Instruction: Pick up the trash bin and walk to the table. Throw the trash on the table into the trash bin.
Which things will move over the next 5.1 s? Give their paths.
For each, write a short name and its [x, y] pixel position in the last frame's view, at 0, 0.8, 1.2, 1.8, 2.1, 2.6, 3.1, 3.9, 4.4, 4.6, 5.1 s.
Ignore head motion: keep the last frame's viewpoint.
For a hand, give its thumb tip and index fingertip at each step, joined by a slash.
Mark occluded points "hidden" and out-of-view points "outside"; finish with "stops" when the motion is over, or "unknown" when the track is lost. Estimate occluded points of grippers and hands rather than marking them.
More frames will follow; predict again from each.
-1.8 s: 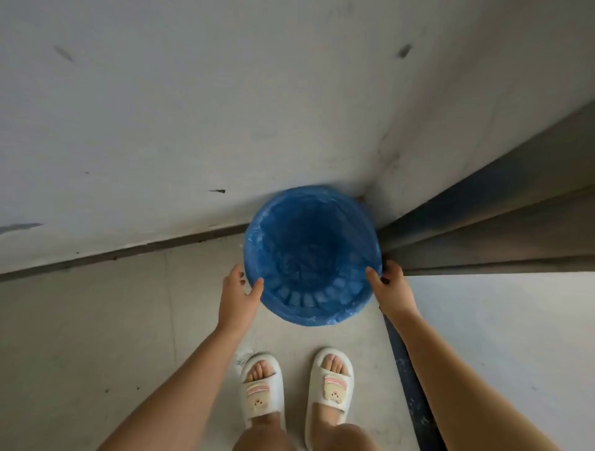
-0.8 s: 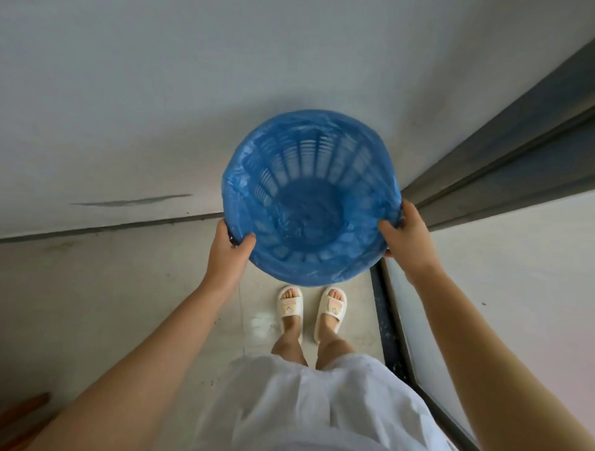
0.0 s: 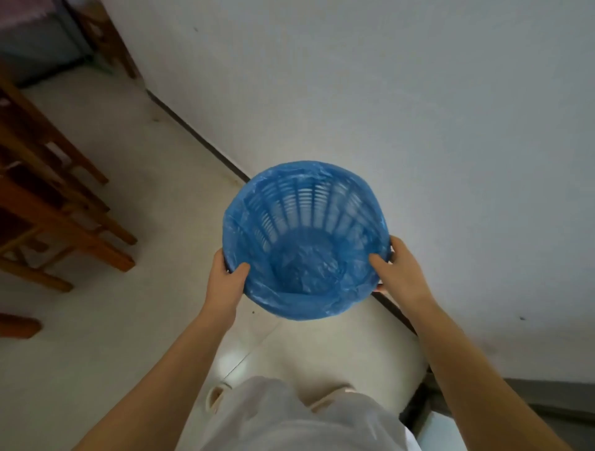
blue trash bin with liner: [306, 240] outside outside outside outside outside outside outside outside outside outside
left hand: [247, 265]/[241, 245] outside outside outside outside outside outside outside outside outside outside
right hand: [370, 255]/[373, 237] outside outside outside outside outside outside outside outside outside outside

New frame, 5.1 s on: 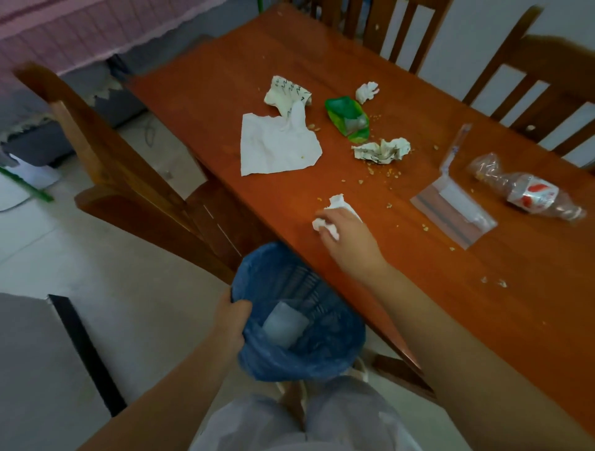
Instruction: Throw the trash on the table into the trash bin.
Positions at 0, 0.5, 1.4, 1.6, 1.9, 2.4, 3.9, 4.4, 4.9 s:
blue trash bin with liner: [296, 316] [292, 320] [332, 334] [333, 335] [318, 338] [324, 332] [327, 332] [333, 337] [328, 334]
small wrinkled white tissue: [335, 216] [292, 276] [329, 335] [329, 335] hidden hidden hidden hidden hidden
small clear plastic bag: [454, 211] [454, 211] [434, 203] [431, 206] [309, 310] [313, 336] stops
clear plastic bottle with red label: [528, 190] [528, 190] [528, 190] [528, 190] [528, 190] [528, 190] [528, 190] [511, 186] [403, 256]
left hand: [252, 308]/[254, 287] [256, 308]/[259, 287] [297, 325]/[290, 301] [298, 329]/[289, 304] [293, 327]/[283, 306] [288, 329]/[284, 306] [290, 321]/[291, 299] [303, 325]/[289, 305] [294, 331]/[287, 310]
right hand: [320, 226]/[315, 208] [308, 287]/[300, 273] [455, 217]/[454, 206] [459, 215]/[454, 212] [348, 326]/[341, 322] [413, 215]/[400, 203] [465, 216]/[446, 202] [511, 207]/[526, 174] [397, 246]/[389, 228]

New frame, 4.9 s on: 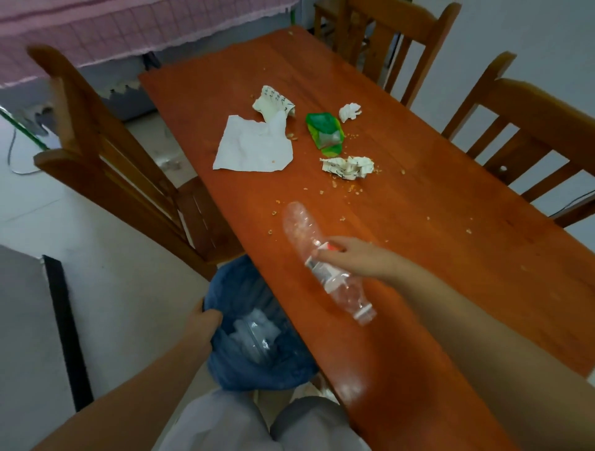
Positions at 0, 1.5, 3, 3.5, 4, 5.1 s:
blue trash bin with liner: [256, 330] [213, 264] [225, 278] [224, 273] [215, 269] [213, 264]
clear plastic bottle with red label: [326, 263] [201, 273] hidden hidden hidden hidden
large white tissue sheet: [253, 145] [250, 144] [226, 285] stops
crumpled paper ball: [348, 167] [348, 167] [357, 183] [276, 226] [243, 283] [243, 283]
green snack wrapper: [325, 133] [325, 133] [325, 133] [325, 133] [325, 133] [222, 219]
left hand: [221, 320]/[223, 300] [173, 260]/[177, 242] [189, 265]/[195, 254] [193, 261]/[201, 249] [173, 264]/[182, 248] [180, 253]/[189, 236]
right hand: [310, 249]/[320, 235] [235, 158]/[249, 143] [341, 171]/[341, 150] [253, 193]/[243, 177] [216, 214]/[215, 206] [215, 228]/[212, 223]

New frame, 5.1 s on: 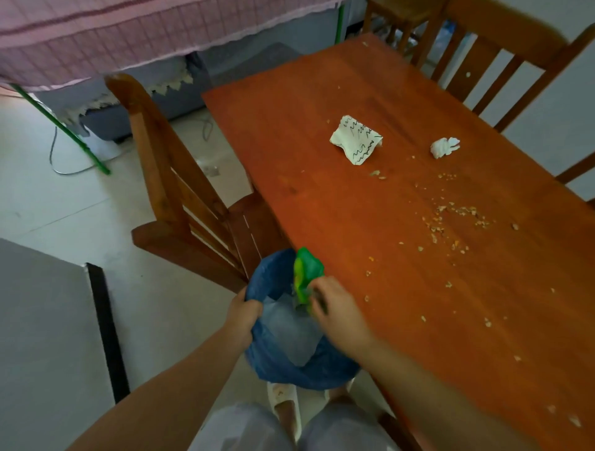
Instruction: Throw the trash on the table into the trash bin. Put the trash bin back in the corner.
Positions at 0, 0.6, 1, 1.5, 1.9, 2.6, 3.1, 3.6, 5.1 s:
blue trash bin with liner: [296, 325] [291, 316] [291, 312] [289, 321] [293, 329] [303, 325] [304, 328] [277, 374] [294, 388]
green snack wrapper: [307, 275] [279, 317] stops
paper with black scribbles: [356, 139] [356, 139] [344, 140] [286, 254] [277, 337] [289, 385] stops
small white tissue wad: [445, 147] [445, 147] [445, 147] [445, 147] [445, 147] [435, 152] [311, 266] hidden hidden
left hand: [262, 314]/[264, 287] [254, 309]/[253, 288] [259, 303]/[254, 289] [246, 313]/[247, 291] [249, 325]/[252, 302] [277, 310]/[273, 294] [268, 317]/[270, 298] [219, 389]/[218, 354] [261, 408]/[250, 395]
right hand: [312, 297]/[307, 290] [346, 167]/[341, 154] [346, 158]/[351, 145] [297, 255]/[287, 226] [283, 320]/[280, 303] [436, 155]/[435, 142] [312, 279]/[300, 260] [328, 374]/[332, 344] [321, 380]/[334, 365]

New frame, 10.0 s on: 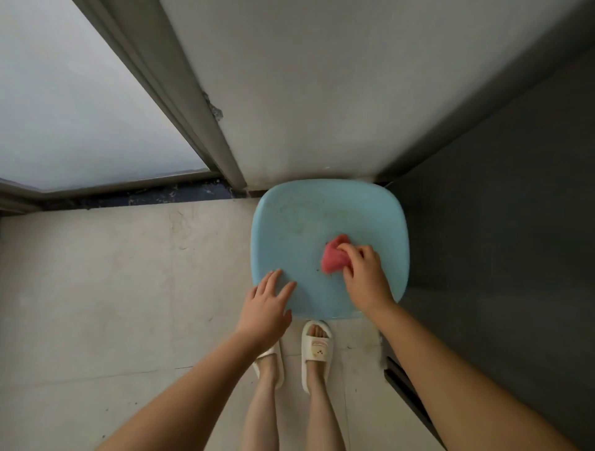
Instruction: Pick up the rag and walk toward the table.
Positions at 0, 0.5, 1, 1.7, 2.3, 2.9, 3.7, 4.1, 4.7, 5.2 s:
pink rag: [336, 255] [431, 375] outside hidden hidden hidden hidden hidden outside outside
left hand: [289, 308]/[292, 275] [266, 444]/[281, 340] unknown
right hand: [344, 265]/[340, 245] [426, 425]/[442, 353] unknown

